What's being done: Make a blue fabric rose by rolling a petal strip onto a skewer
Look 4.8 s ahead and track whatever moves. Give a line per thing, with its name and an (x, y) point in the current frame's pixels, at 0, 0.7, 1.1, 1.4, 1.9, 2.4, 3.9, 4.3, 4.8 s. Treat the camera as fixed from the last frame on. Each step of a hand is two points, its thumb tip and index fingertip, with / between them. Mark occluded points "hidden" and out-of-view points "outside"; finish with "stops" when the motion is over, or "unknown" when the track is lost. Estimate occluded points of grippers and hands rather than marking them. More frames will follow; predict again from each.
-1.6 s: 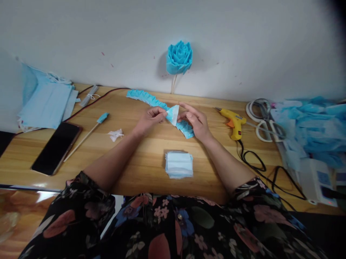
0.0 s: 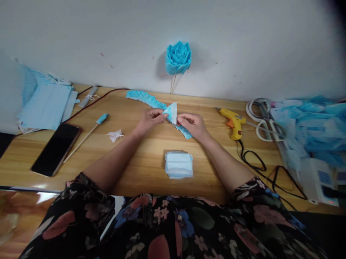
left hand: (172, 114)/(164, 121) (170, 113)/(163, 120) (171, 116)/(166, 121) (171, 114)/(165, 121) (170, 114)/(164, 121) (172, 116)/(163, 123) (167, 120)/(164, 122) (168, 121)/(162, 125) (165, 114)/(160, 121)
right hand: (176, 119)/(174, 124) (176, 120)/(174, 126) (176, 121)/(175, 126) (178, 117)/(174, 125) (181, 115)/(176, 122) (181, 114)/(176, 121) (186, 110)/(184, 95) (183, 116)/(173, 99) unknown

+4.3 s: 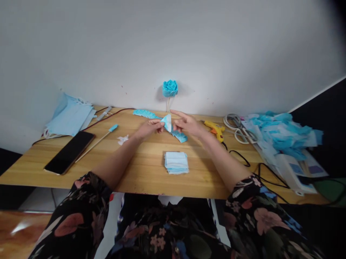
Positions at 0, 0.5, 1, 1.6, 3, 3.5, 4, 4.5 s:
small folded blue and white fabric piece: (168, 122) (164, 119) (160, 115) (165, 119) (165, 118) (165, 118) (167, 120) (167, 121)
left hand: (166, 123)/(161, 130) (164, 120)/(159, 128) (160, 117)/(157, 124) (165, 120)/(160, 128) (164, 120)/(160, 128) (164, 119)/(159, 127) (166, 121)/(161, 129) (166, 119)/(164, 126)
right hand: (175, 117)/(168, 110) (280, 64)/(280, 47) (222, 82)/(215, 79) (184, 112)/(185, 119) (170, 119)/(166, 122) (184, 108)/(184, 104) (169, 120)/(171, 123) (169, 121)/(171, 125)

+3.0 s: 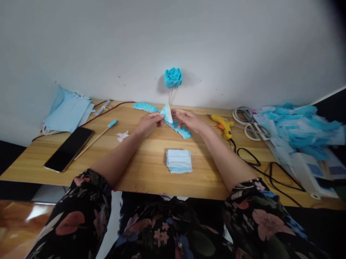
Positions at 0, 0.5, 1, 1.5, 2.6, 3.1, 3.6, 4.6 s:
small folded blue and white fabric piece: (167, 113) (167, 112) (170, 115) (170, 116) (171, 123) stops
left hand: (166, 115)/(161, 123) (165, 114)/(161, 122) (169, 116)/(163, 125) (168, 114)/(166, 122) (172, 119)/(168, 124) stops
right hand: (172, 114)/(169, 117) (189, 100)/(189, 96) (171, 115)/(173, 118) (171, 116)/(174, 120) (171, 115)/(170, 116) (171, 116)/(168, 108) (173, 115)/(169, 107) (174, 113)/(172, 115)

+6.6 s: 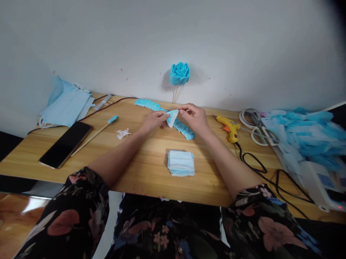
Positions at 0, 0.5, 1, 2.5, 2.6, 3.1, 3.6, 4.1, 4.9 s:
right hand: (180, 111)/(176, 110) (179, 112)/(175, 112) (177, 113)/(174, 114) (174, 116)/(171, 117) (174, 117)/(171, 117) (173, 117)/(175, 117) (172, 118)/(175, 111) (176, 119)/(175, 110) (173, 121)/(172, 111)

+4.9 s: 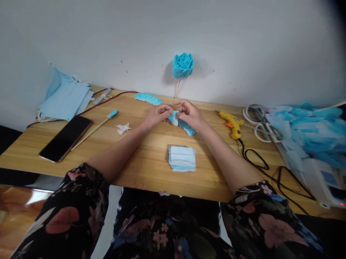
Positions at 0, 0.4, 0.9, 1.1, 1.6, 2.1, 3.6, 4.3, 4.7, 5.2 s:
small folded blue and white fabric piece: (174, 118) (172, 114) (169, 110) (170, 110) (171, 109) (170, 108) (170, 109) (171, 111) (171, 111) (175, 109)
left hand: (177, 110)/(172, 114) (170, 107)/(167, 111) (169, 102)/(165, 107) (172, 103)/(166, 108) (173, 103)/(168, 109) (170, 100)/(168, 109) (175, 112)/(171, 108) (175, 115)/(173, 112) (175, 117)/(173, 114) (176, 111)/(173, 113)
right hand: (174, 116)/(174, 106) (182, 104)/(181, 98) (175, 115)/(171, 112) (173, 116)/(171, 118) (174, 114)/(172, 116) (175, 114)/(173, 115) (176, 111)/(175, 112) (175, 112)/(175, 113) (175, 113)/(175, 113) (179, 109)/(180, 103)

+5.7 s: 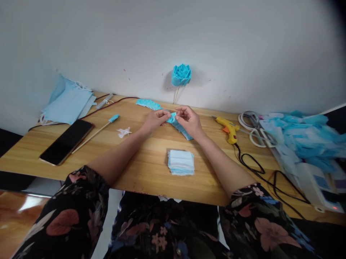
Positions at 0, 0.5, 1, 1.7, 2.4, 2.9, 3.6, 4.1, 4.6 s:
left hand: (174, 115)/(169, 118) (174, 110)/(170, 118) (175, 119)/(169, 120) (172, 119)/(167, 121) (175, 114)/(168, 118) (176, 116)/(168, 119) (173, 112)/(167, 117) (169, 105)/(167, 115) (172, 115)/(167, 116)

